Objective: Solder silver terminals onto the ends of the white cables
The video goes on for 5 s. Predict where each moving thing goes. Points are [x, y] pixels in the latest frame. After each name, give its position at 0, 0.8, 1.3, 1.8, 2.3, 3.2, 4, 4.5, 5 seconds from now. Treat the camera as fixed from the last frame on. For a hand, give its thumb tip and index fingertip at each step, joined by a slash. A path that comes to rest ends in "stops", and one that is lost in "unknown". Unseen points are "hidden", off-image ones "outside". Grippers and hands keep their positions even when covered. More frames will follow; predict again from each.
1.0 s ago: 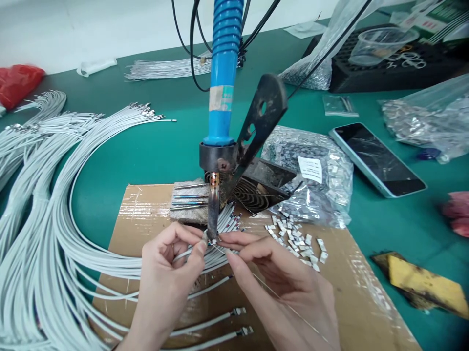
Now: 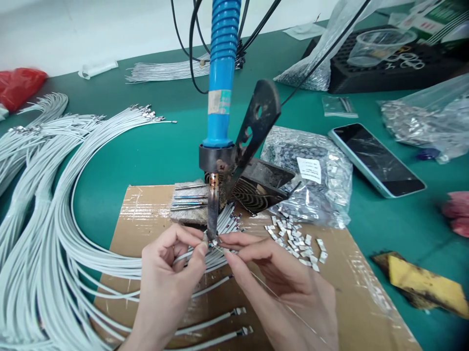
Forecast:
white cable: [183, 255] [184, 257] [184, 255] [184, 257] [184, 258] [201, 292] [192, 328] [191, 333] [189, 340]
thin solder wire: [274, 294] [272, 292] [272, 291] [271, 293] [268, 293] hidden [290, 329] hidden hidden
left hand: [206, 243]/[205, 253] [208, 245]/[208, 253] [207, 243]/[207, 252] [207, 245]/[207, 253] [205, 243]/[207, 254] [205, 309]/[214, 318] [220, 311]/[221, 329] unknown
right hand: [227, 253]/[231, 268] [227, 251]/[232, 266] [227, 253]/[228, 265] [225, 251]/[226, 265] [225, 253]/[225, 268] [329, 273]/[280, 277] [240, 304]/[234, 315] outside/[463, 300] outside

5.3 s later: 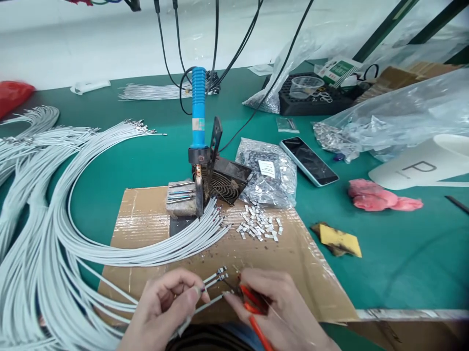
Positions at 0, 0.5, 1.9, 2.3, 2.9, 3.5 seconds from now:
white cable: [183, 300] [188, 300] [173, 293] [175, 291] [171, 326] outside
red-handled scissors: [249, 304] [233, 313] hidden hidden [265, 332] outside
thin solder wire: hidden [259, 324] hidden hidden hidden outside
left hand: [202, 282]/[206, 298] [200, 290]/[202, 308] [192, 274]/[195, 284] [189, 272]/[193, 280] [199, 296]/[201, 311] outside
right hand: [227, 288]/[266, 310] [220, 302]/[248, 315] unknown

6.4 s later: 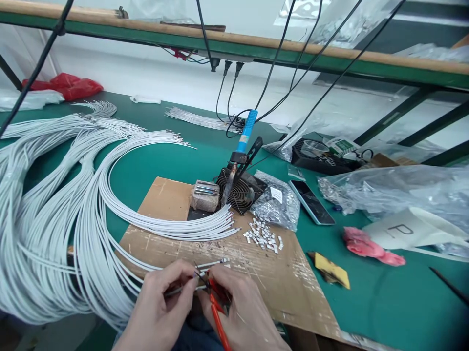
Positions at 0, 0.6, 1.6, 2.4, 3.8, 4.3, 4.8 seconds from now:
white cable: [176, 291] [195, 271] [187, 262] [180, 262] [180, 273] [163, 260] [183, 266]
red-handled scissors: [215, 307] [215, 302] [210, 285] [202, 285] hidden hidden [221, 274]
left hand: [194, 276]/[198, 292] [188, 285]/[204, 275] [185, 275]/[194, 280] [173, 270]/[185, 277] [166, 276]/[173, 290] [170, 250]/[176, 260] [186, 260]/[177, 278]
right hand: [206, 294]/[216, 304] [211, 295]/[223, 307] [208, 284]/[222, 297] [198, 283]/[211, 295] unknown

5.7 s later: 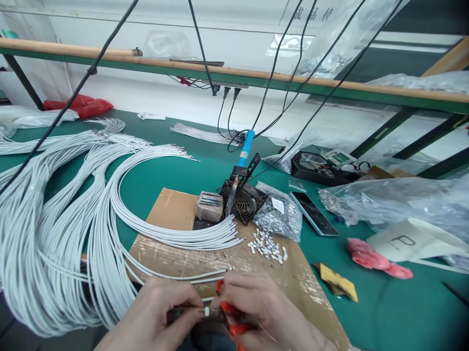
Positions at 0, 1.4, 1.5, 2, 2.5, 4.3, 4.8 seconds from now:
white cable: [198, 311] [181, 292] [181, 292] [188, 295] [192, 297] [198, 273] [189, 270]
red-handled scissors: [230, 317] [239, 294] [241, 294] [247, 304] [245, 307] [233, 287] [216, 310]
left hand: [202, 309]/[201, 331] [201, 276]/[192, 298] [202, 278]/[194, 297] [207, 286]/[197, 303] [212, 290]/[200, 307] [205, 268]/[203, 288] [211, 279]/[200, 266]
right hand: [226, 312]/[221, 333] [208, 278]/[199, 276] [209, 279]/[201, 278] [214, 282]/[205, 284] [214, 291]/[207, 300] [217, 275]/[213, 293] [217, 302]/[218, 305]

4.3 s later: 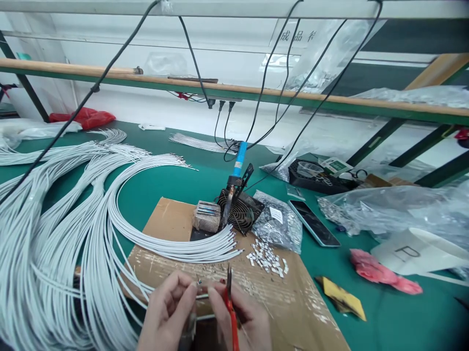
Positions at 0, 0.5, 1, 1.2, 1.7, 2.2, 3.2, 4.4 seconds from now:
white cable: [193, 289] [184, 285] [187, 307] [188, 317] [189, 325] [198, 325] [189, 313] [188, 314]
red-handled scissors: [230, 304] [214, 331] [235, 338] [230, 349] outside outside [226, 340] [225, 340]
left hand: [200, 283]/[199, 305] [207, 296]/[196, 281] [196, 295]/[197, 314] [196, 304]/[196, 329] [198, 312]/[196, 334] [203, 330]/outside [198, 295]/[195, 325] [196, 297]/[191, 325]
right hand: [213, 291]/[210, 311] [214, 322]/[216, 326] [216, 316]/outside [213, 327]/outside [219, 338]/outside [233, 316]/outside [218, 321]/outside [220, 320]/outside

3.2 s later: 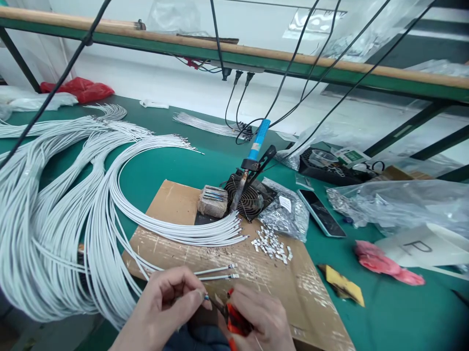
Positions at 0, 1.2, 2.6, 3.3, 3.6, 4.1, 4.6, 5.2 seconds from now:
white cable: [198, 297] [196, 299] [194, 293] [199, 294] [199, 295] [198, 295] [197, 285] [198, 292]
red-handled scissors: [230, 318] [229, 318] [308, 308] [229, 318] [230, 318] [228, 318] [237, 317] [226, 316]
left hand: [209, 282]/[202, 308] [207, 285]/[199, 308] [202, 283]/[202, 305] [207, 282]/[204, 302] [209, 281]/[204, 307] [211, 284]/[208, 305] [202, 276]/[200, 296] [207, 281]/[203, 299]
right hand: [223, 300]/[239, 334] [224, 299]/[237, 333] [269, 282]/[283, 323] [224, 299]/[234, 329] [224, 298]/[235, 330] [222, 298]/[227, 325] [226, 292]/[243, 329] [226, 303]/[234, 332]

